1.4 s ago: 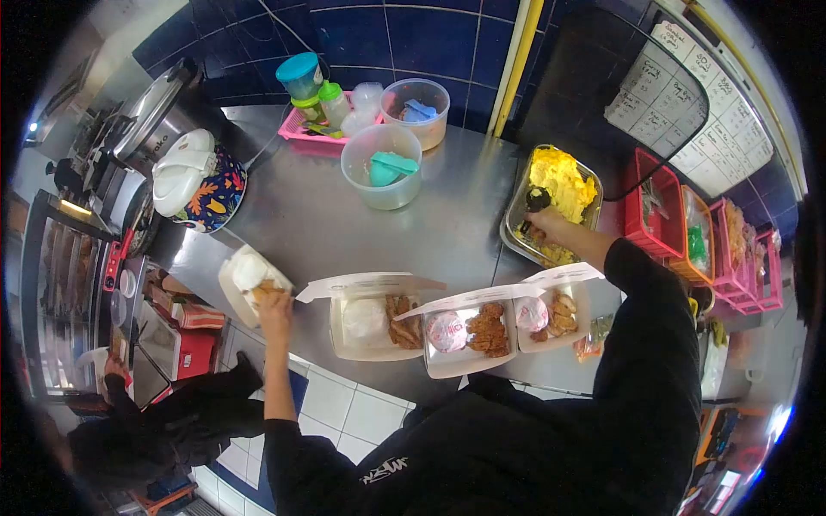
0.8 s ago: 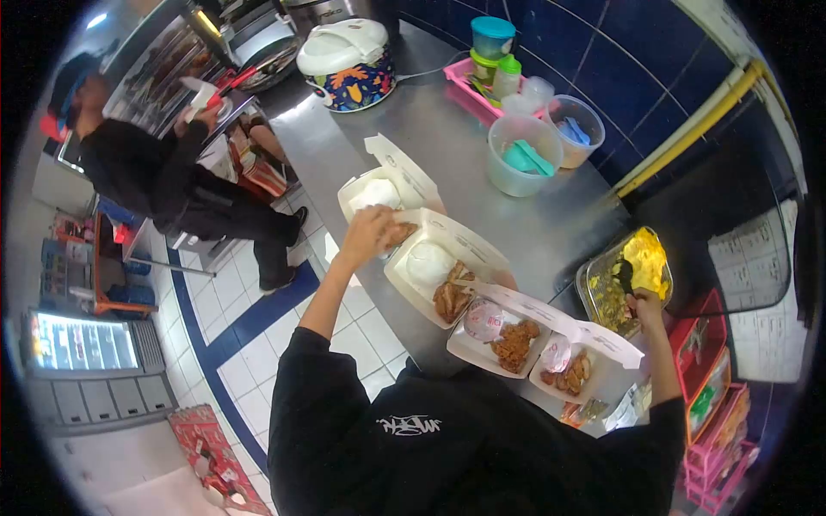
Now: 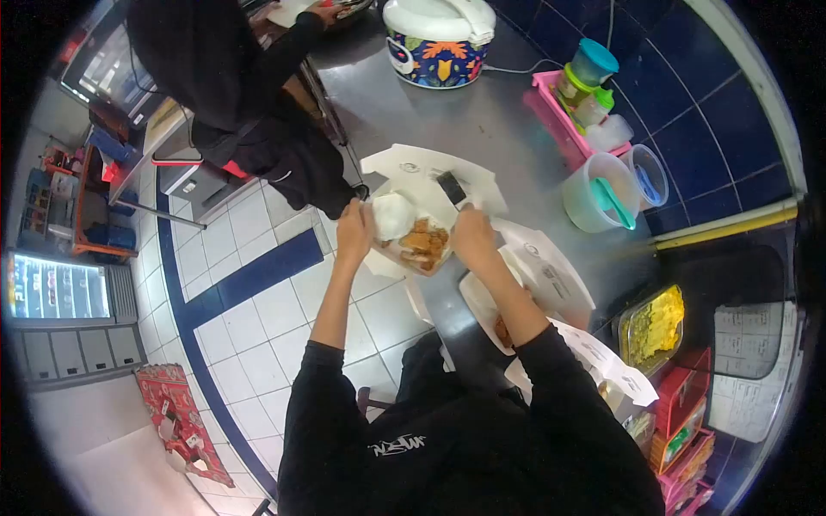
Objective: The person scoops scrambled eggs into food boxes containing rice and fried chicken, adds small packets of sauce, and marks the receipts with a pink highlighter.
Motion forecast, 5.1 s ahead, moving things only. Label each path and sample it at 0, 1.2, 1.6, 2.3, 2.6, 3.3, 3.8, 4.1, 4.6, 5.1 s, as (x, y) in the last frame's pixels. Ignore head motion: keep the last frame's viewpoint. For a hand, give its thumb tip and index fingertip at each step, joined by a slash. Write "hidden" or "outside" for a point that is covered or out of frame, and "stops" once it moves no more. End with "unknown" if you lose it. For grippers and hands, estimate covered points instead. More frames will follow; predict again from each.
black plastic scoop: (453, 191) (473, 178) (465, 206) (687, 308) (662, 314) (668, 314) (681, 296) (654, 320) (648, 340) (639, 368)
paper meal box with plain rice and chicken pieces: (413, 230) (417, 224) (424, 225) (462, 230) stops
metal tray of scrambled eggs: (650, 330) (650, 330) (650, 330) (650, 330) (650, 330) (656, 336) (652, 336) (657, 336) (662, 338) (667, 341)
left hand: (365, 206)/(361, 207) (356, 208)/(368, 213) (368, 204)/(374, 209) (534, 204)/(519, 173) (659, 331)/(642, 327) (659, 337)/(648, 345) (648, 336)/(639, 343) (651, 336)/(640, 342) (657, 344)/(650, 351) (661, 342)/(651, 350)
right hand: (457, 226)/(464, 217) (461, 211)/(466, 208) (464, 229)/(472, 228) (681, 323)/(684, 318) (655, 333)/(657, 326) (663, 329)/(663, 327) (678, 311)/(680, 308) (653, 337)/(653, 332) (646, 362)/(645, 355) (644, 379)/(641, 375)

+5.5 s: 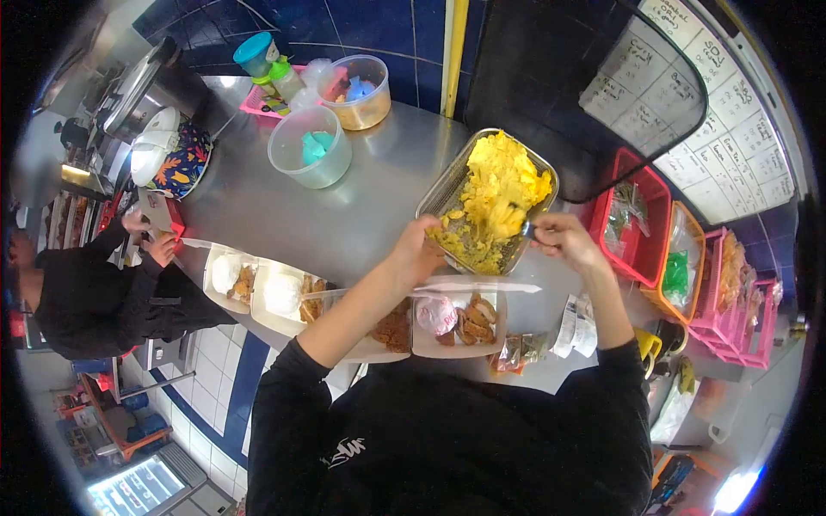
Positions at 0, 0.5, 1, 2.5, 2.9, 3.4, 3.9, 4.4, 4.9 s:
black plastic scoop: (519, 223) (481, 333) (540, 219) (503, 229) (385, 332) (388, 332) (491, 181) (475, 258) (506, 218)
metal tray of scrambled eggs: (488, 203) (493, 208) (491, 209) (480, 212) (454, 225) (454, 225) (483, 205) stops
left hand: (441, 216)/(451, 223) (443, 217)/(449, 216) (455, 225)/(463, 224) (402, 211)/(415, 204) (312, 233)/(327, 209) (376, 228)/(385, 218) (452, 224)/(464, 239) (448, 218)/(461, 232) (330, 228)/(346, 207)
right hand: (537, 232)/(531, 234) (492, 355)/(493, 344) (556, 256)/(551, 242) (527, 236)/(519, 232) (410, 356)/(406, 343) (414, 358)/(402, 345) (506, 206)/(504, 198) (499, 272)/(488, 267) (523, 221)/(517, 214)

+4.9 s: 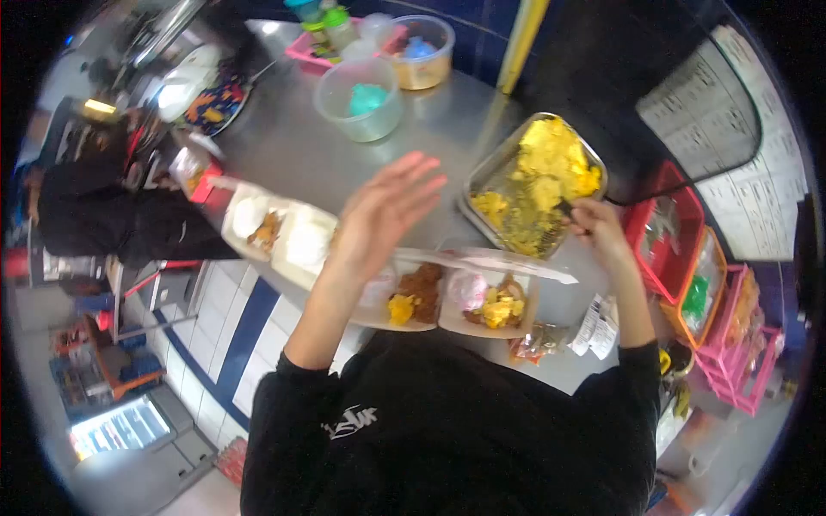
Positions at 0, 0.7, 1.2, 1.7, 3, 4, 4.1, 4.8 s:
black plastic scoop: (558, 204) (338, 254) (512, 137) (549, 152) (504, 228) (320, 189) (295, 202) (365, 164)
left hand: (394, 177)/(412, 159) (264, 285)/(284, 281) (267, 264)/(248, 245) (495, 191)/(514, 200) (487, 184)/(514, 188) (227, 256)/(241, 249) (224, 256)/(242, 245) (231, 264)/(237, 253)
right hand: (574, 210)/(568, 202) (332, 293)/(318, 280) (502, 194)/(498, 175) (546, 175)/(548, 172) (528, 248)/(517, 237) (261, 233)/(260, 229) (251, 241)/(250, 236) (296, 230)/(291, 222)

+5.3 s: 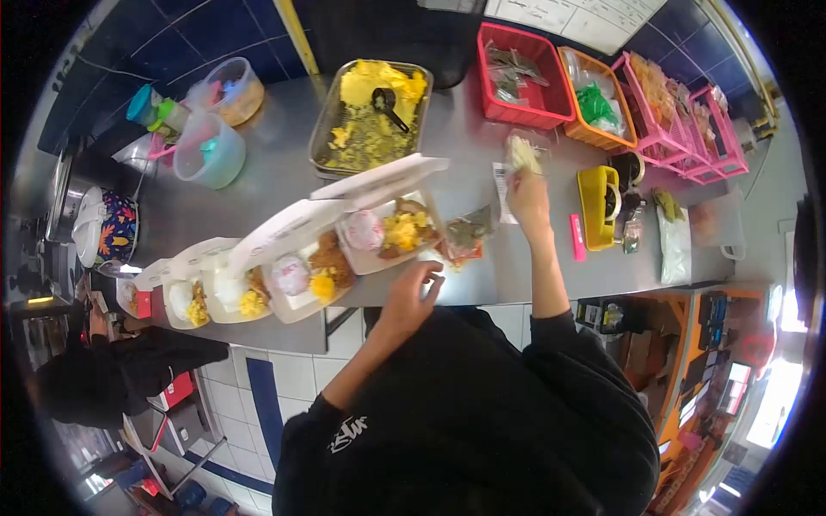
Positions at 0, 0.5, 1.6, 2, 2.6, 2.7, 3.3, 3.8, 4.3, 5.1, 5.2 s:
orange sauce packet: (454, 250) (454, 250) (454, 250) (454, 250) (469, 251) (470, 249) (378, 281) (300, 237) stops
green sauce packet: (465, 232) (470, 233) (290, 262) hidden hidden hidden hidden hidden hidden hidden hidden
pair of red and green sauce packets: (476, 223) (505, 224) (467, 255) (475, 241) (370, 194) (378, 196) (384, 201) stops
pair of orange and green sauce packets: (632, 232) (632, 232) (632, 232) (632, 232) (632, 232) (632, 232) (636, 235) (634, 231) (634, 232) (632, 203) (500, 175)
left hand: (440, 281)/(437, 269) (465, 248)/(452, 243) (292, 268)/(286, 251) (437, 294)/(433, 282) (458, 248)/(448, 242) (456, 249)/(446, 243) (379, 275)/(375, 272) (291, 234)/(292, 226) (288, 244)/(286, 242) (222, 298)/(215, 289) (224, 294)/(217, 283)
right hand: (508, 176)/(514, 173) (520, 219)/(516, 211) (462, 244)/(458, 242) (490, 249)/(476, 238) (376, 211)/(368, 199) (398, 209)/(392, 191) (646, 235)/(651, 230) (642, 243)/(644, 234) (637, 229)/(639, 228) (637, 204)/(635, 187) (523, 198)/(517, 182)

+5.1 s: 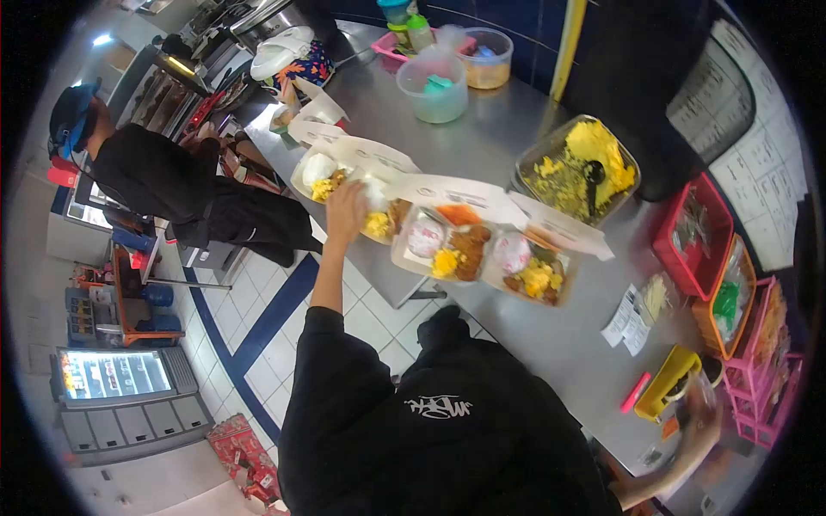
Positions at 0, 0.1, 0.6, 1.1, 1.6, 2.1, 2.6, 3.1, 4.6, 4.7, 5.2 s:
paper meal box with plain rice and chicken pieces: (321, 175) (321, 175) (321, 175) (321, 175) (321, 175) (321, 175) (321, 175) (321, 175) (441, 220) (444, 223) (454, 226)
paper meal box with plain rice and chicken strips: (378, 210) (378, 210) (378, 210) (378, 210) (378, 210) (378, 210) (378, 210) (378, 210) (499, 290) (508, 290) (518, 292)
paper meal box with wrapped rice and fried chicken: (444, 245) (444, 245) (444, 245) (444, 245) (444, 245) (444, 245) (444, 245) (444, 245) (546, 360) (548, 354) (554, 346)
paper meal box with wrapped rice and sliced chicken: (529, 267) (529, 267) (529, 267) (529, 267) (529, 267) (529, 267) (529, 267) (529, 267) (600, 401) (604, 399) (609, 398)
pair of orange and green sauce packets: (697, 397) (649, 301) hidden hidden hidden hidden (513, 262) stops
green sauce packet: (654, 455) (654, 455) (654, 455) (654, 455) (648, 454) (674, 422) (695, 355) hidden (465, 197) stops
orange sauce packet: (670, 428) (670, 428) (670, 428) (670, 428) (670, 428) (668, 428) (683, 341) hidden hidden hidden hidden
left hand: (362, 199)/(363, 188) (366, 197)/(367, 185) (359, 194)/(352, 183) (367, 177)/(363, 158) (401, 236)/(398, 220) (389, 254)/(380, 239) (312, 184)/(307, 172) (308, 170)/(307, 162) (422, 182)/(417, 182) (422, 183)/(419, 186) (425, 186)/(425, 193)
right hand: (700, 401)/(708, 387) (652, 329)/(657, 315) (356, 179)/(362, 176) (418, 218)/(420, 202) (645, 457)/(659, 455) (671, 423)/(680, 422) (690, 351)/(708, 339) (306, 153)/(304, 139) (629, 419)/(616, 422) (629, 421)/(618, 423) (630, 421)/(624, 417)

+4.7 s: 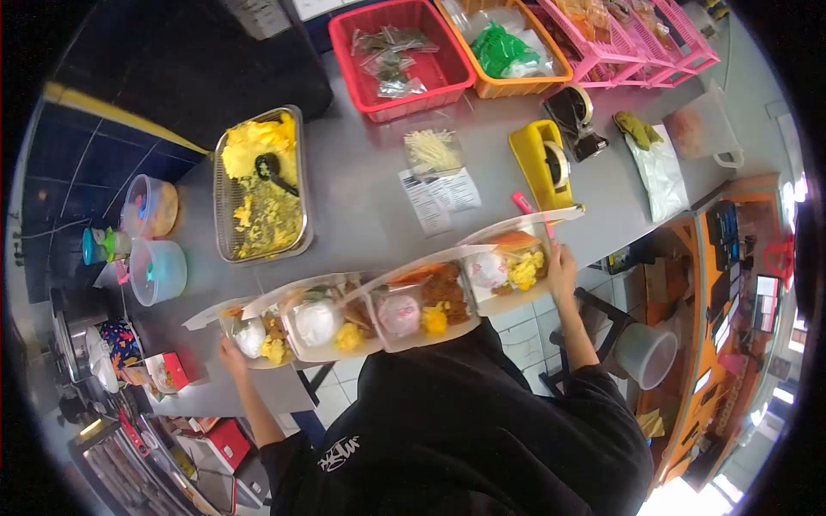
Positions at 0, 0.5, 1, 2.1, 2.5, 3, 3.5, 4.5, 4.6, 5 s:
red-orange sauce packet: hidden hidden hidden hidden (683, 51) (635, 76) (262, 253) (156, 390) hidden hidden
green chili sauce packet: hidden hidden hidden (428, 13) (381, 44) (404, 21) (246, 274) (155, 398) hidden hidden
small red box with wrapped rice and chicken: (167, 374) (167, 374) (167, 374) (167, 374) (167, 374) (167, 374) (167, 374) (192, 357) (208, 352) (237, 341)
left hand: (222, 334)/(228, 331) (222, 337)/(231, 335) (212, 370)/(207, 363) (299, 209)/(282, 184) (392, 66)/(376, 58) (407, 21)/outside (281, 276)/(217, 236) (204, 377)/(200, 379) (222, 377)/(215, 377) (161, 398)/(152, 399)
right hand: (554, 244)/(550, 253) (555, 244)/(548, 245) (632, 227)/(627, 218) (622, 42)/(629, 46) (689, 43)/(691, 39) (651, 69)/(651, 61) (246, 220)/(241, 211) (153, 387)/(149, 382) (160, 378)/(156, 375) (179, 365)/(175, 360)

